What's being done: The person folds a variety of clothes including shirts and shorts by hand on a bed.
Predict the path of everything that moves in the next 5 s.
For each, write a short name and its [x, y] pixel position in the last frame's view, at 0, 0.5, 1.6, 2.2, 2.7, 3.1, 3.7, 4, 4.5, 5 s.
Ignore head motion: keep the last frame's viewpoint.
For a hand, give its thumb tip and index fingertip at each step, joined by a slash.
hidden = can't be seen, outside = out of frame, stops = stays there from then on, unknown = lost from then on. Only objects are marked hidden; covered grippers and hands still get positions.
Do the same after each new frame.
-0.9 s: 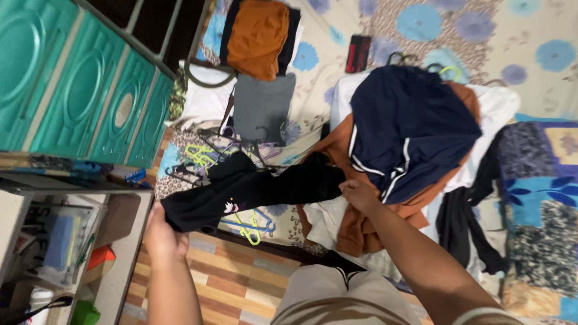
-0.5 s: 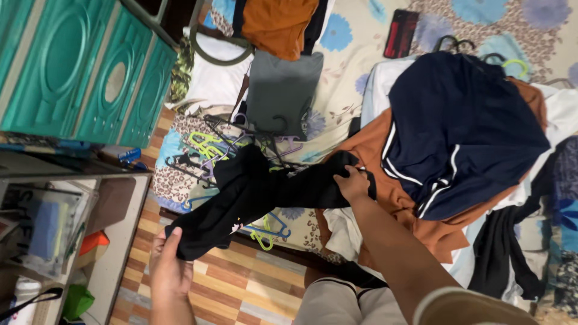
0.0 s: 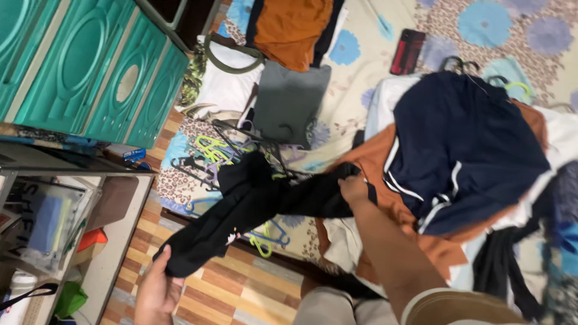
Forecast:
black printed T-shirt: [257, 200] [373, 200] [550, 187] [410, 229] [404, 239] [413, 239] [411, 241] [407, 240] [409, 234] [392, 254]
left hand: [167, 250]/[178, 242] [136, 176]/[147, 172] [269, 44]/[269, 45] [259, 243]/[255, 233] [267, 263]/[263, 249] [320, 195]/[321, 171] [297, 278]/[297, 262] [325, 208]/[321, 192] [325, 177]/[327, 169] [306, 239]/[300, 231]
right hand: [338, 181]/[344, 182] outside outside [548, 314]/[548, 311] [520, 305]/[539, 297] [353, 213]/[352, 187] [373, 284]/[359, 263] [515, 224]/[521, 216] [525, 225]/[536, 223] [507, 273]/[501, 270]

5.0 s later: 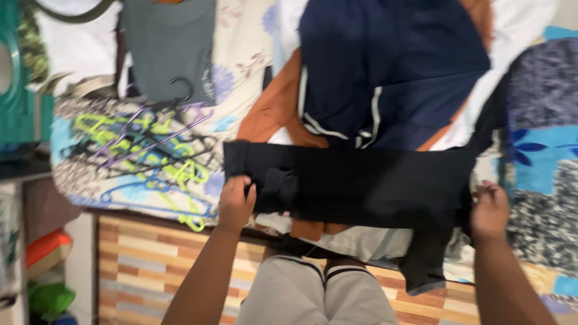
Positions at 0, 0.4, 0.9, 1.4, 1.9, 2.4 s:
black printed T-shirt: [352, 185] [356, 187] [342, 188] [323, 187] [278, 186] [279, 184]
left hand: [256, 187]/[248, 179] [251, 167]/[239, 157] [340, 193]/[352, 188] [349, 213]/[342, 194] [292, 215]/[295, 197] [246, 183]/[233, 177]
right hand: [479, 184]/[474, 181] [463, 175]/[466, 178] [426, 207]/[438, 196] [395, 199]/[406, 187] [308, 244]/[301, 213] [297, 187]/[327, 171]

